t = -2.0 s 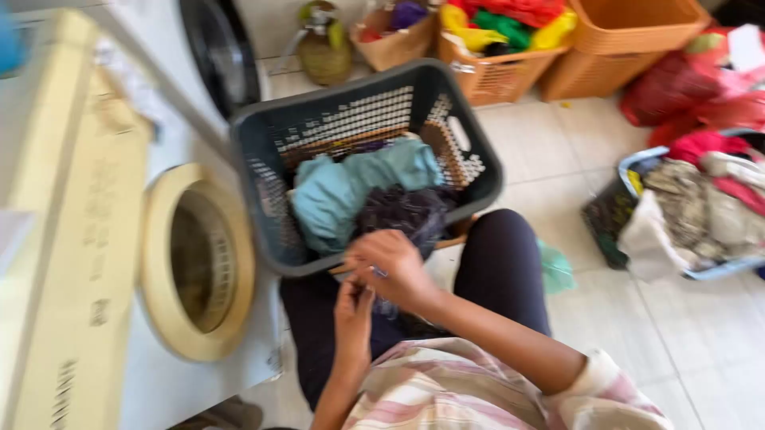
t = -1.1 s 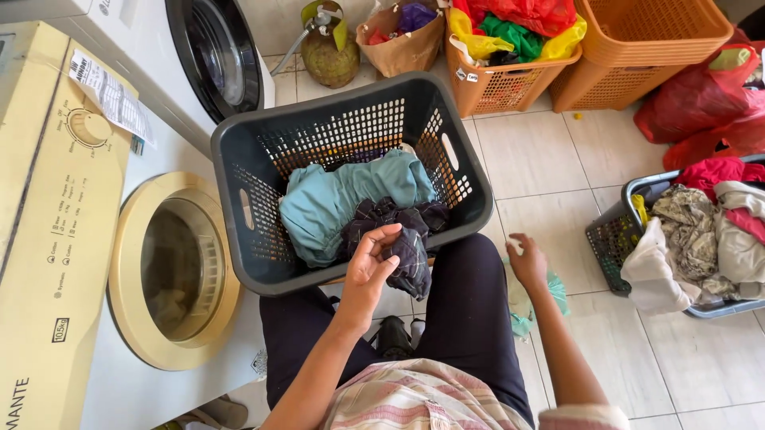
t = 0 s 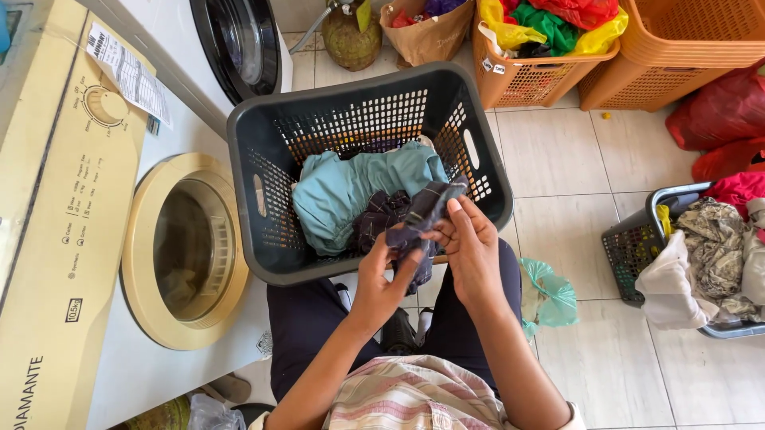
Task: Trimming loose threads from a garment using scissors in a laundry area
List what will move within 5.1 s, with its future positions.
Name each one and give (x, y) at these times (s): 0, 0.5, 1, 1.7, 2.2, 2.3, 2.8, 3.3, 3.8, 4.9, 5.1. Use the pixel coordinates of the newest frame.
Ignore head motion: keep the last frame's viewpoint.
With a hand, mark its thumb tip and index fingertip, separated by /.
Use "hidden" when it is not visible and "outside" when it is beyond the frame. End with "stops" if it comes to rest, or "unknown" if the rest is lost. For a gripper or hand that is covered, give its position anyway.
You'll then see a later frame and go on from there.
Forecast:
dark plaid garment: (412, 225) (402, 233) (394, 225) (429, 222) (410, 228) (403, 228) (388, 213) (384, 221) (405, 234) (408, 235) (412, 236)
left hand: (420, 259)/(414, 230) (384, 226)/(397, 213) (347, 204)/(358, 185) (424, 267)/(420, 245) (392, 232)/(413, 223) (387, 229)/(411, 224) (354, 208)/(371, 188) (344, 191)/(346, 176) (400, 238)/(408, 240) (410, 255)/(408, 229) (406, 256)/(405, 228)
right hand: (453, 204)/(442, 198) (452, 222)/(448, 204) (456, 239)/(453, 239) (499, 194)/(495, 198) (456, 215)/(467, 185) (447, 232)/(459, 200) (407, 239)/(402, 234) (443, 225)/(433, 226) (461, 226)/(445, 229) (451, 241)/(443, 245) (456, 237)/(458, 232)

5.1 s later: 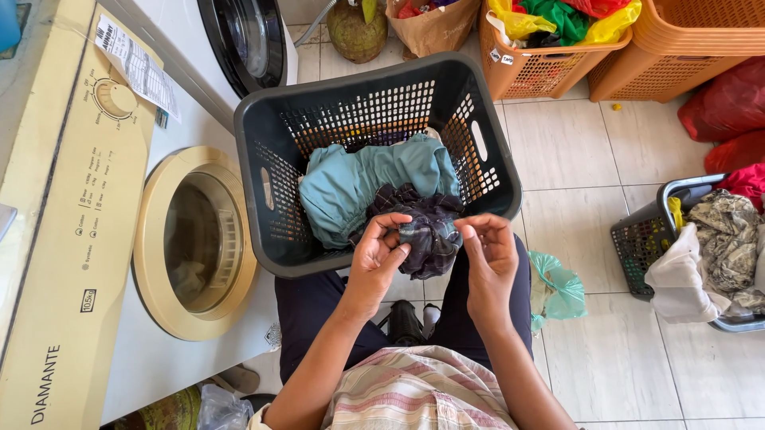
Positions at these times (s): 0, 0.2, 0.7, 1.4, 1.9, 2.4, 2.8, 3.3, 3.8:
left hand: (413, 247)/(412, 219) (413, 249)/(414, 223) (411, 248)/(410, 222) (403, 249)/(398, 230) (429, 255)/(418, 219) (427, 254)/(427, 249) (429, 259)/(429, 249) (412, 245)/(411, 235) (434, 262)/(420, 255)
right hand: (463, 228)/(465, 223) (429, 244)/(430, 237) (453, 234)/(438, 243) (431, 241)/(431, 233) (439, 240)/(440, 237) (436, 240)/(434, 231) (446, 233)/(440, 235) (416, 254)/(418, 243) (448, 223)/(454, 224)

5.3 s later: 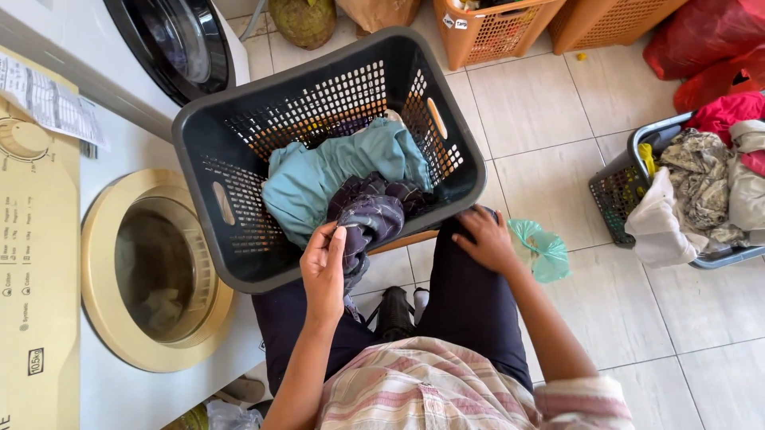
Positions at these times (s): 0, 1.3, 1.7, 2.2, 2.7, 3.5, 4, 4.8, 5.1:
dark plaid garment: (371, 217) (377, 210) (374, 212) (365, 215) (350, 226) (357, 198) (372, 199) (350, 223) (349, 219)
left hand: (343, 230)/(352, 225) (357, 238)/(366, 236) (350, 235)/(365, 232) (357, 245)/(350, 224) (330, 236)/(337, 209) (352, 248)/(345, 256) (355, 226)/(361, 228) (309, 223)/(320, 219) (301, 221)/(305, 215)
right hand: (453, 238)/(456, 217) (515, 219)/(517, 193) (459, 273)/(458, 251) (517, 205)/(516, 193) (449, 226)/(456, 203) (385, 184)/(384, 190) (405, 184)/(403, 192) (350, 244)/(360, 224) (406, 194)/(404, 190)

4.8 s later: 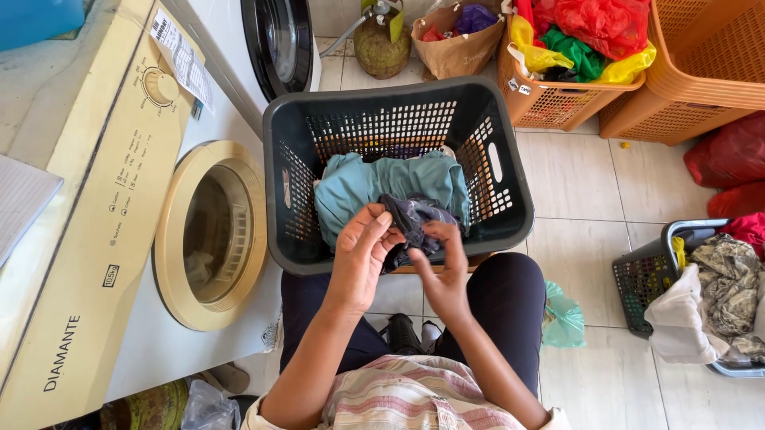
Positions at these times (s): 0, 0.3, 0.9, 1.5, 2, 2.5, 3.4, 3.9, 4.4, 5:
dark plaid garment: (418, 227) (416, 224) (440, 228) (429, 236) (430, 238) (391, 229) (425, 233) (434, 233) (432, 226) (425, 228)
left hand: (387, 216)/(395, 215) (376, 213)/(378, 208) (415, 235)/(392, 225) (395, 209)/(402, 222) (429, 230)/(412, 222) (391, 201)/(373, 199) (387, 214)/(382, 206) (389, 241)/(390, 235) (393, 249)/(394, 245) (398, 257)/(394, 239)
right hand: (409, 247)/(423, 231) (472, 215)/(473, 212) (507, 214)/(506, 208) (466, 224)/(466, 221) (467, 224)/(468, 221) (432, 215)/(428, 212) (501, 202)/(499, 199) (439, 279)/(440, 272) (397, 256)/(403, 246) (414, 240)/(417, 234)

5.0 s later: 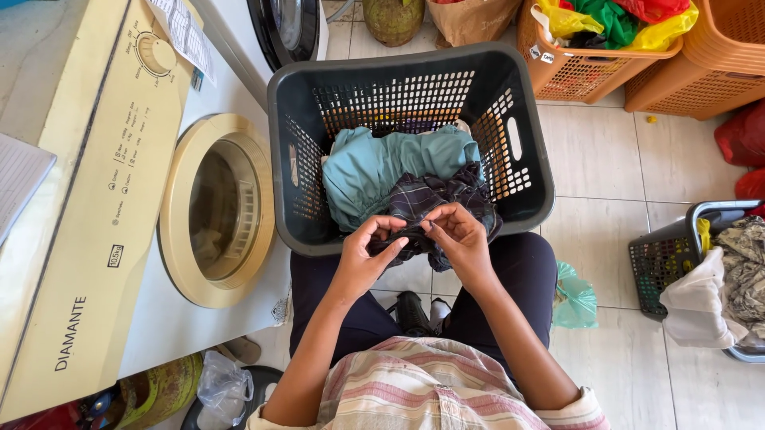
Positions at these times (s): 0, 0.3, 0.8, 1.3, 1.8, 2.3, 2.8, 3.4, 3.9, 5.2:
dark plaid garment: (438, 213) (440, 211) (438, 213) (441, 212) (435, 213) (418, 221) (416, 234) (414, 236) (426, 236) (443, 216)
blue-handled scissors: hidden hidden outside outside outside outside outside outside outside (507, 252)
left hand: (409, 242)/(405, 224) (401, 246)/(400, 214) (400, 246)/(401, 218) (398, 250)/(399, 217) (399, 249)/(400, 239) (401, 251)/(399, 244) (399, 254)/(397, 256) (401, 248)/(401, 244) (401, 236)/(408, 235) (442, 244)/(449, 244)
right hand: (425, 225)/(429, 218) (405, 243)/(405, 226) (415, 229)/(419, 221) (407, 235)/(405, 229) (403, 235)/(400, 230) (396, 243)/(390, 237) (392, 233)/(388, 217) outside outside (454, 260)/(496, 234)

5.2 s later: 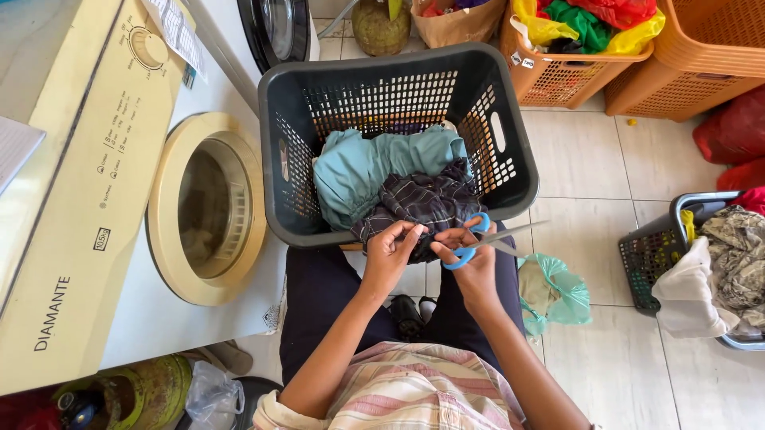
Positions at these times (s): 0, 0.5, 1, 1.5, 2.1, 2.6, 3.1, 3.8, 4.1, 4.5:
dark plaid garment: (421, 207) (424, 204) (426, 202) (419, 202) (423, 206) (425, 213) (421, 212) (424, 211) (429, 211) (462, 221)
blue-handled scissors: (484, 240) (481, 233) (497, 226) (482, 220) (469, 239) (478, 256) (479, 257) (484, 240) (502, 240) (601, 246)
left hand: (420, 232)/(428, 232) (438, 243)/(433, 228) (425, 240)/(424, 219) (433, 242)/(431, 226) (414, 232)/(412, 216) (413, 232)/(409, 217) (424, 248)/(426, 230) (420, 257)/(412, 241) (426, 249)/(422, 240) (518, 283)/(507, 250)
right hand: (433, 248)/(472, 222) (432, 231)/(448, 226) (449, 225)/(480, 213) (433, 221)/(437, 219) (421, 242)/(428, 239) (429, 256)/(440, 251) (429, 262)/(459, 239) (437, 241)/(463, 228) (454, 240)/(484, 225) (543, 231)/(582, 220)

